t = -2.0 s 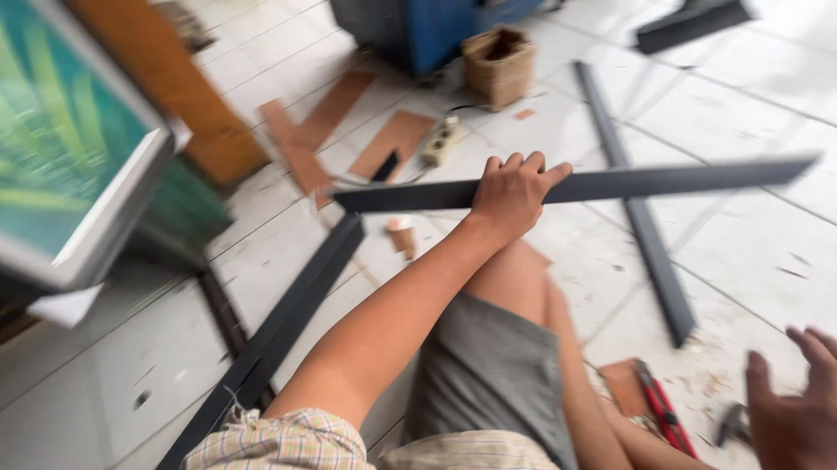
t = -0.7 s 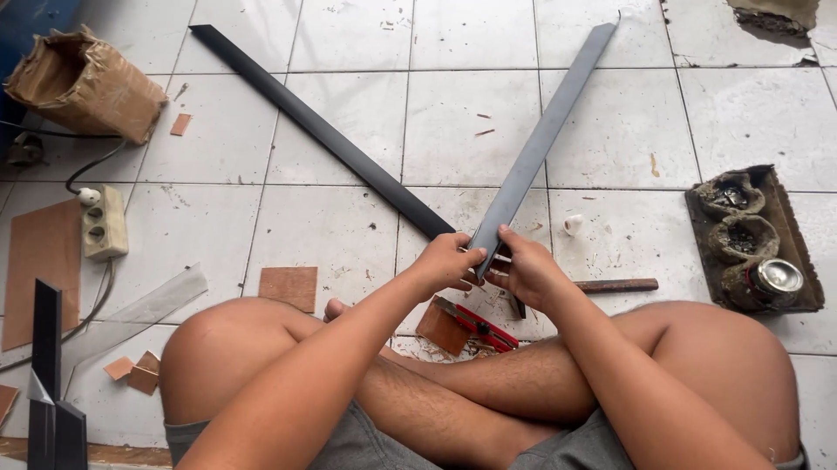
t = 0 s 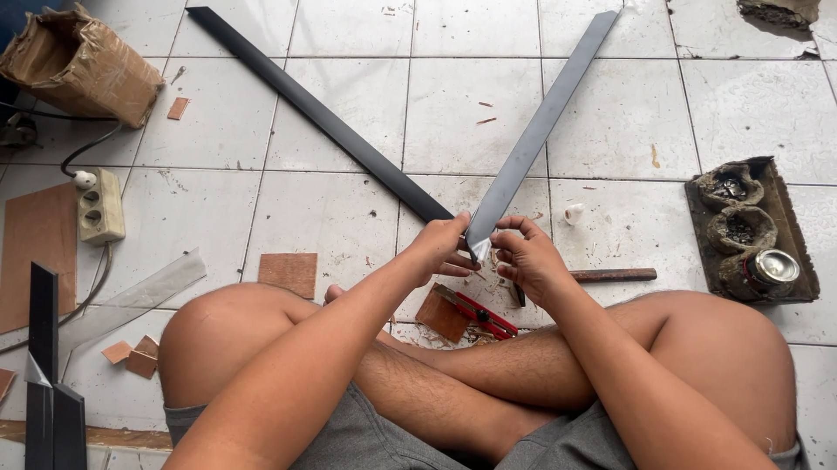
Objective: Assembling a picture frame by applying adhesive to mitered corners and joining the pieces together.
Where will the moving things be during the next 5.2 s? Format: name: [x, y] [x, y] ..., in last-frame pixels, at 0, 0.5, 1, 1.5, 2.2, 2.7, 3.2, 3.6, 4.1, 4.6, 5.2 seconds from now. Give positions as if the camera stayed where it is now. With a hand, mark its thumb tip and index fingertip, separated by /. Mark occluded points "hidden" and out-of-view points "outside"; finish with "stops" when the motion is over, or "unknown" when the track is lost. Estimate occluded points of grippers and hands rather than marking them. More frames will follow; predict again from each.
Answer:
black mitered frame strip with protective film: [544, 128] [545, 123] [551, 112] [567, 98] [573, 93] [568, 93] [561, 108] [556, 109] [557, 111] [550, 113] [544, 115]
black mitered frame strip: [327, 123] [327, 123] [327, 123] [315, 108] [289, 83] [287, 75] [326, 120] [332, 124] [327, 127] [328, 124] [318, 129]
left hand: [464, 215]/[466, 230] [476, 247]/[473, 235] [483, 233]/[481, 225] [433, 231]/[449, 209] [468, 234]/[459, 237] [383, 186]/[395, 157] [459, 235]/[455, 204] [479, 226]/[456, 191] [420, 160]/[413, 174] [473, 244]/[466, 208] [471, 245]/[465, 213]
right hand: [493, 236]/[501, 224] [489, 223]/[499, 217] [479, 229]/[487, 228] [513, 210]/[521, 217] [521, 205]/[530, 212] [516, 208]/[516, 216] [507, 213]/[510, 225] [501, 221]/[505, 230] [504, 222]/[509, 232] [494, 220]/[500, 231] [495, 213]/[486, 192]

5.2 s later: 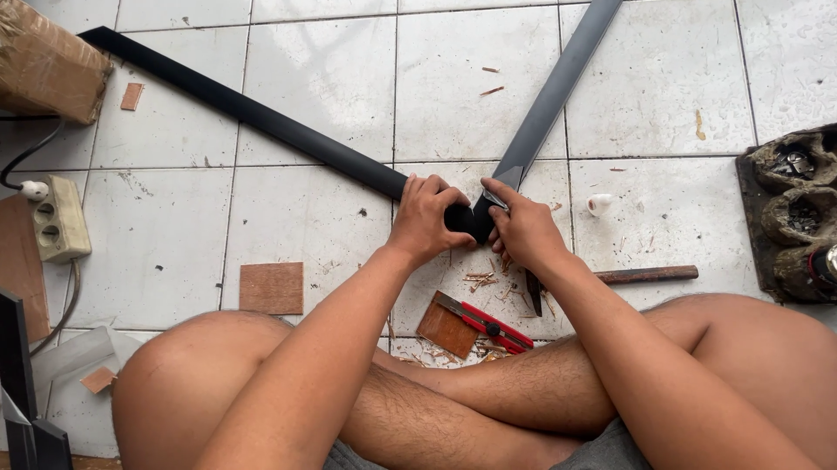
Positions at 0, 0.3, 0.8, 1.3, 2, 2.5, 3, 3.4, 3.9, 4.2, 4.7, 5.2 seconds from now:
black mitered frame strip with protective film: [555, 89] [547, 90] [540, 96] [538, 97] [539, 97] [538, 97] [539, 99] [548, 85] [570, 62] [557, 78] [554, 87] [553, 89]
small white glue bottle: [599, 204] [599, 204] [599, 204] [599, 204] [599, 204] [599, 204] [599, 204] [599, 204] [607, 202] [534, 235] [501, 267] [497, 264]
left hand: [472, 242]/[464, 206] [469, 245]/[463, 204] [467, 244]/[463, 206] [462, 242]/[463, 205] [464, 245]/[463, 207] [462, 243]/[463, 207] [466, 238]/[493, 205] [469, 236]/[490, 223] stops
right hand: [498, 210]/[487, 184] [491, 209]/[480, 189] [487, 207]/[477, 186] [486, 214]/[471, 196] [486, 212]/[473, 195] [485, 213]/[473, 193] [483, 225]/[500, 192] [528, 222]/[537, 216] [588, 210]/[606, 184] [517, 237]/[519, 226] [499, 283]/[514, 279] [498, 279]/[514, 276]

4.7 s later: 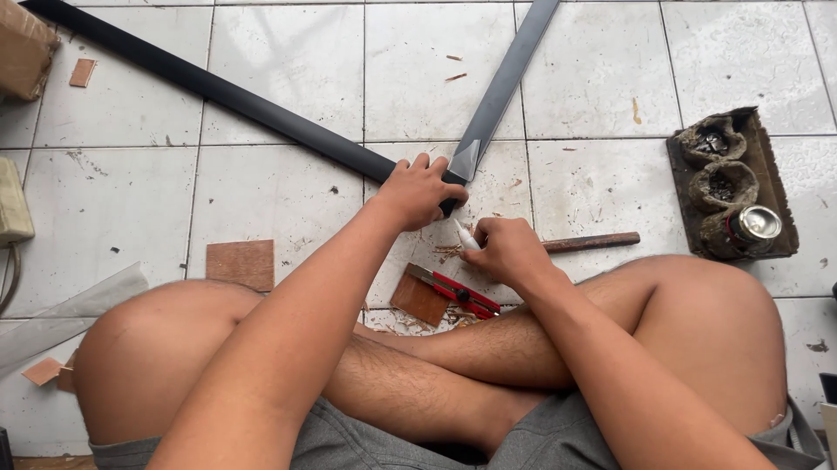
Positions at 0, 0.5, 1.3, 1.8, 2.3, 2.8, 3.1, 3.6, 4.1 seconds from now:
small white glue bottle: [467, 238] [464, 236] [462, 234] [462, 235] [468, 238] [539, 177] [544, 176] [567, 175] [564, 185]
left hand: [441, 211]/[459, 199] [441, 212]/[457, 201] [440, 213]/[456, 202] [440, 214]/[454, 203] [440, 212]/[455, 203] [441, 213]/[456, 204] [444, 212]/[453, 210] [439, 213]/[447, 201] [350, 102]/[367, 140]
right hand: [466, 254]/[478, 251] [464, 251]/[478, 249] [463, 250]/[477, 249] [462, 250]/[476, 251] [467, 254]/[479, 250] [534, 188]/[547, 176] [535, 187]/[547, 176] [559, 181]/[571, 173] [555, 198]/[580, 177]

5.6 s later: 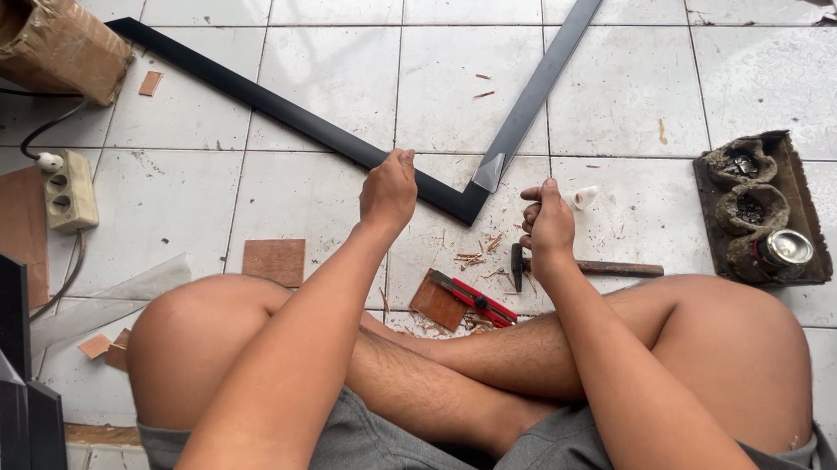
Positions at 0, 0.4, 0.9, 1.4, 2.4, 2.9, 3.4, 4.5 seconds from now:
black mitered frame strip with protective film: [541, 82] [541, 82] [541, 82] [541, 82] [562, 118] [573, 123] [678, 81] [654, 255]
black mitered frame strip: [294, 115] [294, 115] [294, 115] [293, 116] [296, 135] [295, 122] [356, 77] [346, 55]
left hand: [401, 147]/[411, 176] [446, 162]/[440, 163] [461, 172]/[451, 155] [451, 220]/[456, 175] [394, 202]/[368, 197] [398, 203]/[374, 190] [404, 167]/[386, 133] [458, 213]/[434, 183]
right hand: [554, 180]/[527, 195] [555, 176]/[528, 188] [559, 176]/[530, 188] [553, 179]/[525, 190] [508, 198]/[496, 204] [508, 209]/[506, 207] [519, 205]/[515, 190] [472, 232]/[477, 196]

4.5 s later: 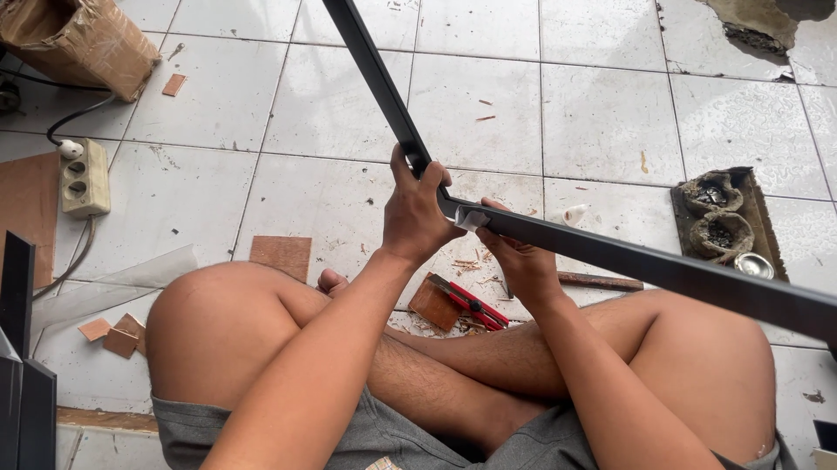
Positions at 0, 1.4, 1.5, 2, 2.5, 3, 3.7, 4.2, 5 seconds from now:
black mitered frame strip with protective film: [641, 265] [593, 344] [591, 340] [596, 345] [596, 347] [595, 348] [611, 354] [628, 352] [649, 319]
black mitered frame strip: [370, 68] [414, 66] [415, 69] [418, 71] [419, 74] [421, 75] [419, 70] [399, 62] [402, 65]
small white glue bottle: [573, 215] [503, 210] [501, 210] [493, 212] [494, 212] [492, 213] [567, 202] [572, 218] [572, 218]
left hand: [465, 216]/[446, 186] [450, 213]/[452, 195] [451, 210]/[452, 194] [452, 214]/[454, 197] [455, 215]/[455, 199] [454, 217]/[454, 199] [456, 216]/[454, 199] [460, 212]/[456, 191] [477, 223]/[447, 156]
right hand: [479, 233]/[485, 199] [495, 224]/[490, 213] [492, 224]/[487, 213] [483, 225]/[481, 214] [481, 225]/[480, 215] [483, 225]/[482, 217] [560, 210]/[568, 198] [592, 223]/[613, 196] [480, 234]/[482, 208]

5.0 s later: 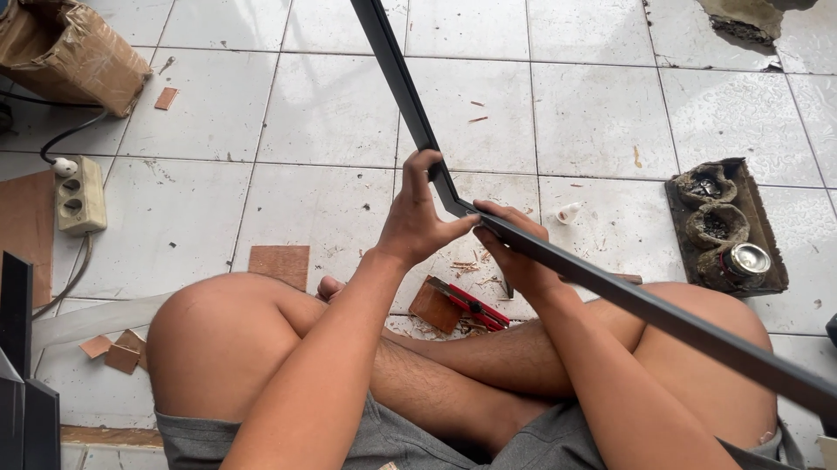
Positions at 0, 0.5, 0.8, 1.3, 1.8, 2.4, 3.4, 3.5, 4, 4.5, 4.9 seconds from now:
black mitered frame strip with protective film: [647, 307] [649, 239] [643, 235] [645, 192] [669, 191] [677, 181] [506, 84] [452, 73] [252, 101] [211, 165] [221, 176]
black mitered frame strip: [392, 65] [378, 82] [380, 86] [401, 94] [467, 76] [481, 75] [479, 76] [475, 75] [470, 79] [455, 79] [457, 85]
small white glue bottle: [568, 213] [568, 213] [568, 213] [568, 213] [568, 213] [568, 213] [568, 213] [568, 213] [569, 211] [494, 206] [486, 208]
left hand: [473, 219]/[440, 154] [447, 168]/[417, 155] [445, 172]/[415, 158] [433, 193]/[425, 158] [452, 239]/[462, 194] [452, 212]/[443, 231] [503, 191]/[491, 150] [480, 183]/[467, 145] [399, 156]/[394, 150] [362, 174]/[356, 174] [362, 178]/[356, 179]
right hand: [476, 229]/[477, 204] [478, 232]/[478, 208] [476, 235]/[476, 210] [484, 227]/[485, 207] [513, 209]/[514, 191] [512, 199]/[515, 206] [490, 217]/[489, 205] [474, 222]/[476, 189] [562, 217]/[576, 201] [484, 219]/[485, 214] [474, 219]/[478, 212]

